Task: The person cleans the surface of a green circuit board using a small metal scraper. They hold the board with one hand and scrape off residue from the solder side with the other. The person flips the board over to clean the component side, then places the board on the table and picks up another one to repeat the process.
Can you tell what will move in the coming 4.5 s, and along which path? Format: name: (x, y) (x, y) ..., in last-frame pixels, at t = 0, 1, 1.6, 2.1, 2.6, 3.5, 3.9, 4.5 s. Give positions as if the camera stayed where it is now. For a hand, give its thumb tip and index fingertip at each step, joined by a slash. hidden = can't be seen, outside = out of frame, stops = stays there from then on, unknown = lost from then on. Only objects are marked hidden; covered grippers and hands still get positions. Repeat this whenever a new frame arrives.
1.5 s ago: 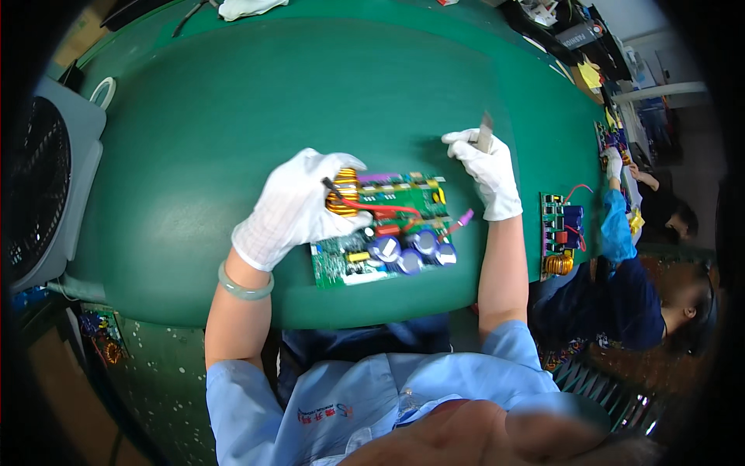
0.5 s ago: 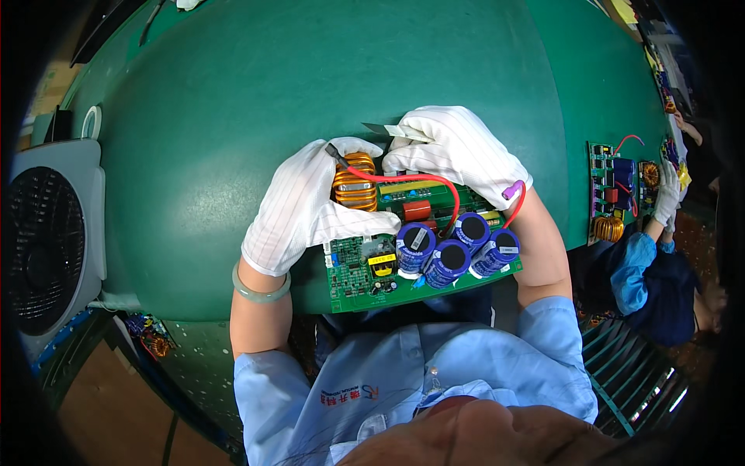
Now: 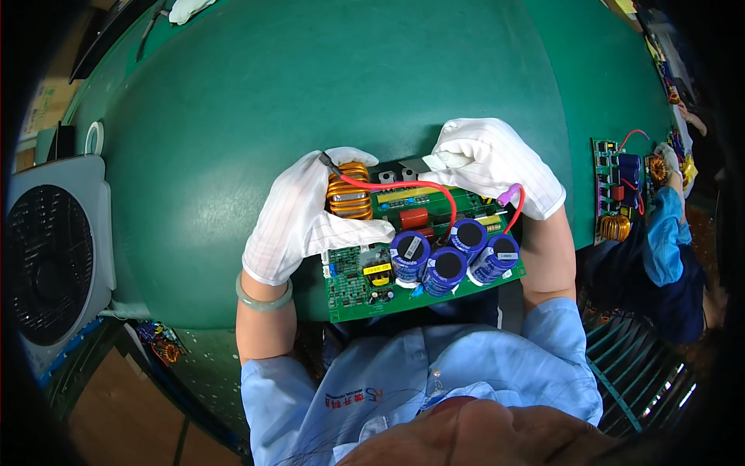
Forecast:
green circuit board: (417, 242) (420, 240) (424, 236) (421, 240) (402, 235) (403, 236) (402, 235) (397, 240)
small metal scraper: (424, 163) (446, 126) (454, 120) (447, 127) (487, 201) (484, 213) (481, 205) (496, 188)
long yellow tape strip: (407, 195) (427, 189) (429, 188) (429, 189) (424, 192) stops
left hand: (395, 233)/(360, 168) (383, 224)/(357, 171) (379, 222)/(359, 168) (377, 223)/(363, 170) (361, 219)/(365, 175) stops
right hand: (428, 181)/(451, 166) (452, 158)/(465, 156) (454, 141)/(481, 148) (452, 146)/(470, 154) (491, 215)/(503, 191) (490, 228)/(500, 217) (488, 221)/(498, 208) (513, 211)/(480, 187)

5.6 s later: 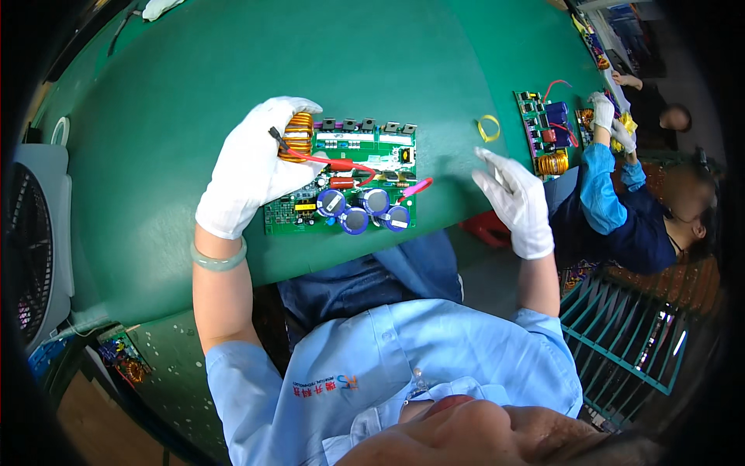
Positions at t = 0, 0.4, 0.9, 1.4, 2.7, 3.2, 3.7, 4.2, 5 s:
green circuit board: (345, 178) (339, 180) (338, 181) (342, 175) (338, 178) (344, 178) (339, 177) (341, 177) (325, 185)
small metal scraper: (494, 170) (460, 168) (407, 168) (394, 165) (412, 179) (431, 164) (449, 151) (466, 139) (448, 142)
short yellow tape strip: hidden hidden hidden hidden (378, 174) (422, 113) (482, 133) (484, 134) (488, 136)
left hand: (313, 157)/(315, 114) (312, 148)/(316, 115) (312, 150)/(315, 116) (300, 143)/(311, 110) (294, 142)/(301, 110) (304, 144)/(309, 113) (295, 149)/(303, 108) (298, 176)/(304, 115) (288, 165)/(280, 113)
right hand: (473, 182)/(483, 154) (395, 187)/(410, 145) (384, 182)/(395, 135) (371, 171)/(389, 138) (415, 197)/(418, 180) (480, 150)/(462, 123) (487, 159)/(490, 138) (449, 144)/(459, 120) (449, 144)/(454, 124)

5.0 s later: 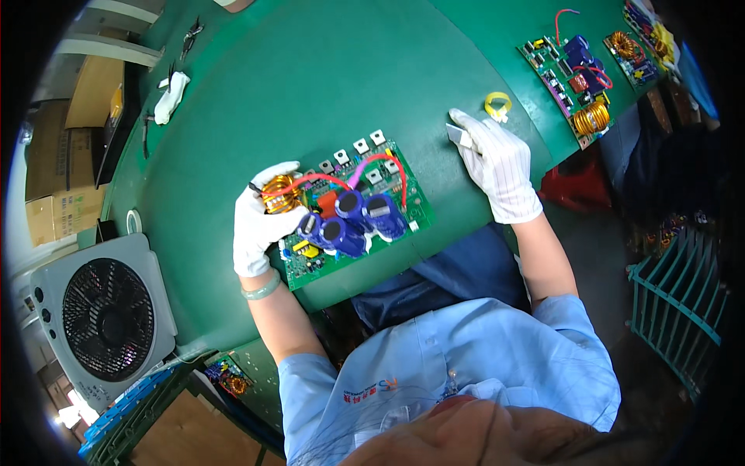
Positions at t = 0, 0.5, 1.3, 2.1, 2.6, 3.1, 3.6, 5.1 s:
green circuit board: (349, 217) (347, 215) (347, 223) (333, 204) (324, 200) (337, 210) (346, 212) (335, 159)
small metal scraper: (460, 136) (389, 137) (341, 180) (358, 124) (367, 124) (375, 125) (383, 125) (388, 50)
left hand: (309, 211)/(292, 167) (312, 219)/(296, 172) (307, 220)/(289, 178) (297, 188)/(291, 159) (290, 185)/(287, 160) (298, 201)/(292, 170) (307, 214)/(296, 172) (281, 187)/(280, 172)
right hand: (464, 137)/(458, 115) (386, 157)/(390, 140) (350, 193)/(365, 173) (365, 153)/(362, 146) (356, 159)/(335, 145) (368, 116)/(366, 107) (389, 141)/(368, 124) (378, 70)/(376, 66)

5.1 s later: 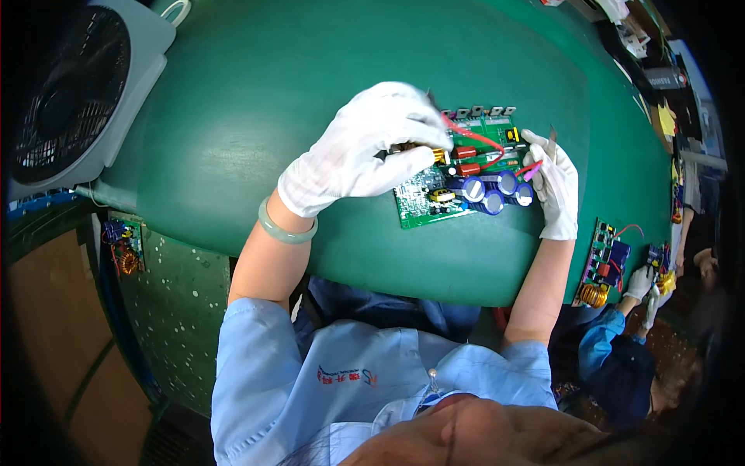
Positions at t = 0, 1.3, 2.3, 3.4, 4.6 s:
green circuit board: (456, 169) (410, 122) (389, 109) stops
small metal scraper: (552, 142) (522, 162) (486, 181) (485, 183) (478, 184)
long yellow tape strip: hidden (431, 182) (409, 167) stops
short yellow tape strip: hidden (467, 152) (445, 133) stops
left hand: (424, 154)/(438, 142) (332, 91)/(356, 97) (333, 106)/(343, 96) (322, 93)/(337, 91) (316, 90)/(337, 94)
right hand: (535, 145)/(528, 136) (535, 175)/(524, 163) (494, 184)/(497, 186) (495, 185)/(499, 185) (486, 186)/(494, 188)

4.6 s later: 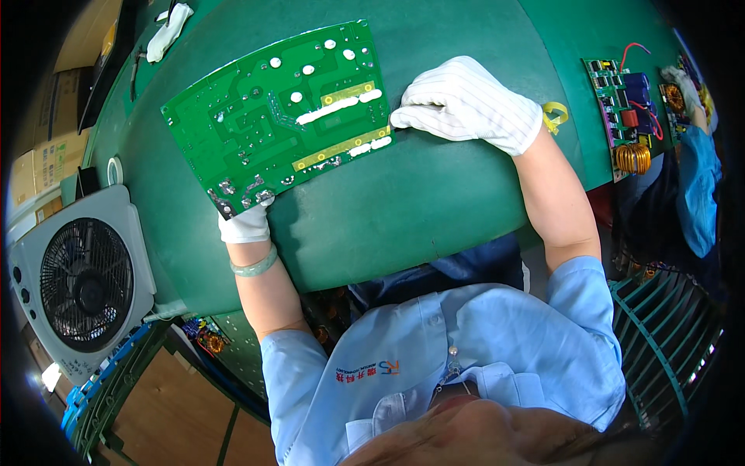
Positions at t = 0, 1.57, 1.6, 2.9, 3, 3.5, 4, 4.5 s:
green circuit board: (285, 114) (305, 93) (305, 94) hidden hidden hidden (301, 101) (303, 100)
small metal scraper: (397, 123) hidden hidden (394, 76) (395, 77) (406, 76) (487, 122) hidden
long yellow tape strip: (341, 148) (551, 102) (550, 101) (545, 111) (545, 111) (545, 111) hidden hidden
short yellow tape strip: (348, 93) (368, 70) (368, 71) hidden hidden (355, 94) (427, 118) (551, 100)
left hand: (219, 160)/(239, 144) (231, 123)/(261, 112) (231, 123)/(261, 113) unknown
right hand: (403, 120)/(420, 113) (568, 121)/(602, 137) (572, 121)/(607, 135) (393, 73)/(400, 70) (394, 73)/(402, 69) (382, 90)/(401, 88) (446, 123)/(468, 121) (566, 117)/(604, 130)

